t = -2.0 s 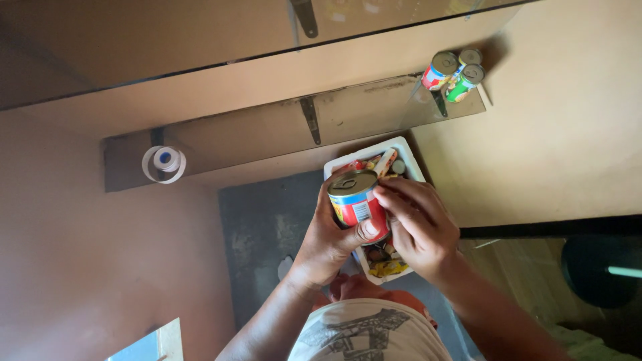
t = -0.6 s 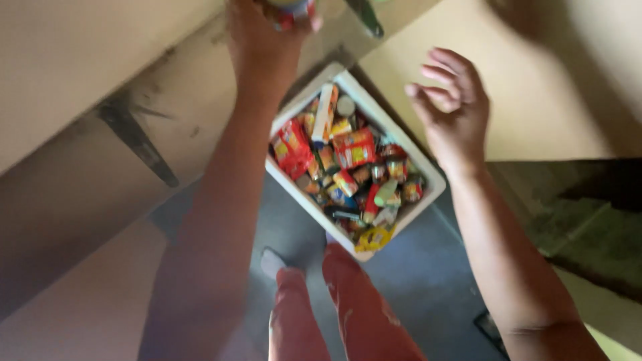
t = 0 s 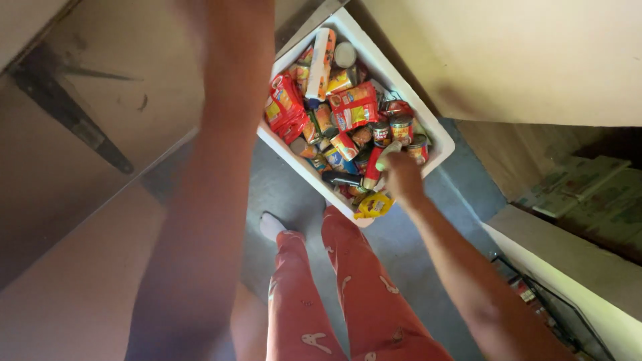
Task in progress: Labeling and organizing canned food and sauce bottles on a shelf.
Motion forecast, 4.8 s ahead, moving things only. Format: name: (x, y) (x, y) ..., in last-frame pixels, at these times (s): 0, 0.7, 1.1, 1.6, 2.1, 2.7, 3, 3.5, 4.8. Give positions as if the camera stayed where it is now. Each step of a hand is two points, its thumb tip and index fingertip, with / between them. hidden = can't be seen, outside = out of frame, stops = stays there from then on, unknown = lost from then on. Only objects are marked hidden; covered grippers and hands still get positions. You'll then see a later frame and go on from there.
orange Lucky 7 carne norte can: (344, 145) (336, 140) (252, 240) outside outside outside outside outside hidden
left hand: outside (296, 229)/(286, 217) (272, 228)/(238, 209) (22, 360)/outside (1, 332)/outside outside outside outside outside
right hand: (387, 170)/(384, 159) (345, 146)/(348, 133) (280, 239)/(274, 210) (1, 321)/outside outside outside outside outside unknown

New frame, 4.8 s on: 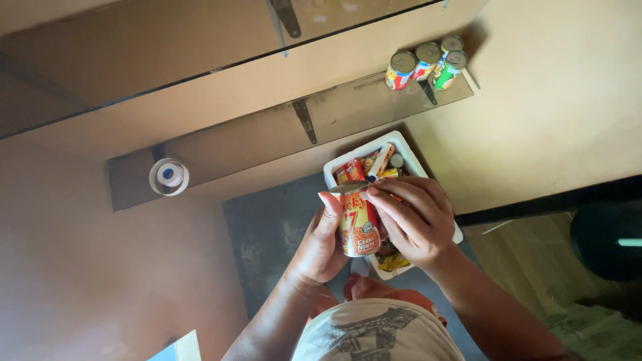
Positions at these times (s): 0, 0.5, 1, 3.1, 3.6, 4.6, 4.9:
orange Lucky 7 carne norte can: (357, 221) (370, 215) (366, 217) hidden hidden hidden hidden
yellow and blue Argentina meat loaf can: hidden hidden hidden (409, 162) (409, 162) (373, 168) (363, 170)
left hand: (321, 197)/(368, 191) (342, 201)/(373, 184) (346, 203)/(364, 180) (377, 203)/(363, 186) (370, 204)/(361, 194) (347, 236)/(342, 231) (346, 221)/(337, 214)
right hand: (376, 196)/(372, 186) (393, 195)/(382, 183) (388, 202)/(375, 185) (458, 73)/(465, 76) (469, 101)/(486, 96) (381, 181)/(384, 177) (365, 188)/(368, 165)

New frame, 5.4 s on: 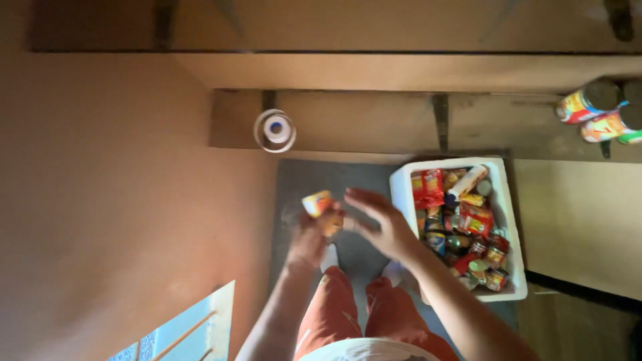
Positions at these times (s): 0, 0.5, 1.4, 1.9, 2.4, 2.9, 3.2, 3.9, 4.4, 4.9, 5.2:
yellow and blue Argentina meat loaf can: (323, 212) (280, 169) (276, 160) (276, 160) (275, 163) (271, 168) (306, 184) (526, 285) outside outside outside
left hand: (335, 209)/(331, 200) (287, 183)/(278, 150) (294, 174)/(282, 147) (293, 175)/(285, 148) (293, 177)/(285, 148) (289, 175)/(280, 151) (310, 181)/(310, 153) (467, 248)/(496, 202) (595, 304)/(564, 218) outside/(582, 229) (641, 335)/(589, 255)
right hand: (346, 223)/(348, 193) (297, 149)/(294, 139) (291, 155)/(289, 145) (294, 156)/(291, 147) (297, 150)/(295, 149) (311, 145)/(310, 144) (337, 165)/(338, 158) (541, 252)/(556, 246) outside outside outside

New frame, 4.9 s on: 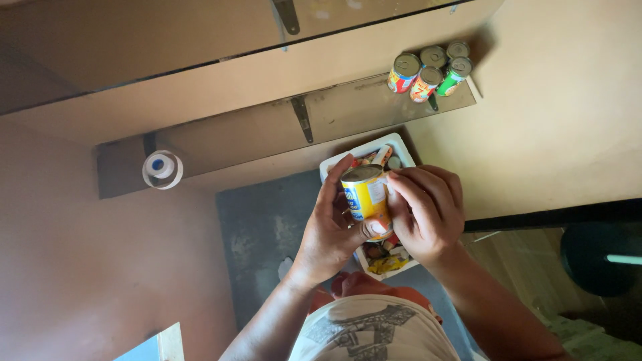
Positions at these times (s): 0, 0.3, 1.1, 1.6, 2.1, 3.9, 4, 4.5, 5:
yellow and blue Argentina meat loaf can: (367, 202) (354, 199) (356, 202) (358, 201) (357, 210) hidden hidden hidden (402, 81)
green Fresca tuna can: hidden hidden hidden hidden hidden hidden hidden (395, 223) (320, 212)
left hand: (382, 228)/(351, 159) (383, 219)/(363, 177) (387, 240)/(354, 167) (386, 238)/(357, 168) (372, 202)/(358, 177) unknown
right hand: (395, 181)/(394, 174) (392, 191)/(389, 183) (380, 191)/(383, 182) (377, 204)/(379, 184) (382, 214)/(379, 200) (395, 235)/(392, 230) (390, 235)/(390, 230) (392, 230)/(389, 218) (327, 235)/(324, 214)

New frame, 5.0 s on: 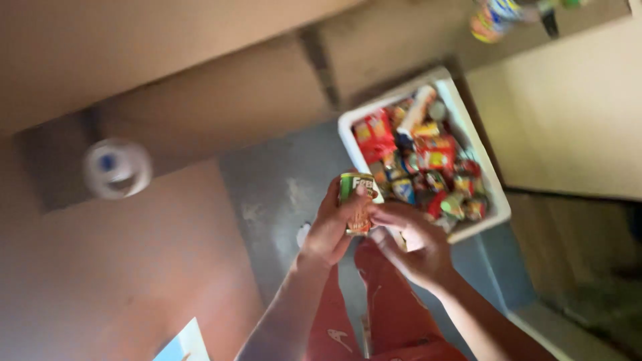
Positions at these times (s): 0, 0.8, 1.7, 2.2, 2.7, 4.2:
green Fresca tuna can: (358, 203) (163, 195) (164, 173) (167, 172) (166, 183) (424, 243)
white label roll with blue core: (114, 166) (114, 166) (135, 143) stops
left hand: (356, 188)/(359, 174) (122, 197)/(102, 169) (124, 173)/(118, 152) (118, 174)/(122, 152) (123, 190)/(121, 173) outside/(481, 327)
right hand: (371, 238)/(370, 215) (138, 160)/(116, 141) (160, 147)/(160, 143) (156, 152)/(155, 149) (158, 165)/(158, 157) unknown

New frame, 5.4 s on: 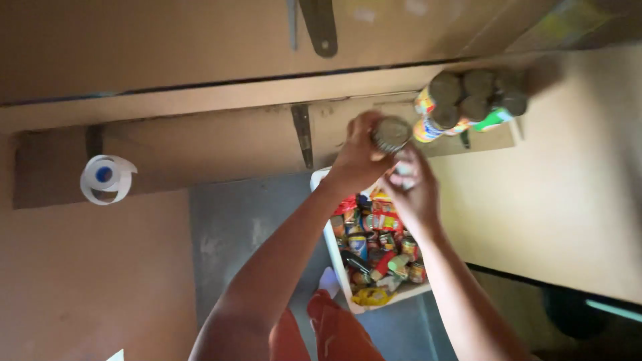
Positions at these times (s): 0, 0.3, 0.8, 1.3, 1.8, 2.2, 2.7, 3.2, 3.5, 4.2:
yellow and blue Argentina meat loaf can: (434, 124) (434, 124) (422, 115) (411, 98) (413, 93) (371, 96) hidden hidden hidden hidden
green Fresca tuna can: (389, 138) (389, 109) (379, 104) (379, 98) (397, 87) (387, 92) (387, 92) (387, 92) hidden hidden
white label roll with blue core: (106, 178) (106, 178) (106, 178) (106, 178) (106, 178) (106, 178) (76, 186) (79, 178) (85, 177) (98, 174)
left hand: (391, 161)/(378, 118) (395, 128)/(388, 84) (389, 118)/(379, 77) (382, 115)/(371, 78) (379, 116)/(363, 83) (181, 184)/(163, 167) (92, 202)/(77, 193) (77, 201)/(80, 194) (78, 203)/(80, 196) (98, 177)/(102, 194)
right hand: (379, 179)/(399, 147) (396, 152)/(414, 135) (404, 128)/(433, 115) (403, 117)/(420, 106) (404, 118)/(409, 107) (320, 186)/(319, 176) (94, 200)/(84, 194) (91, 197)/(85, 188) (105, 194)/(93, 187) (112, 197)/(108, 191)

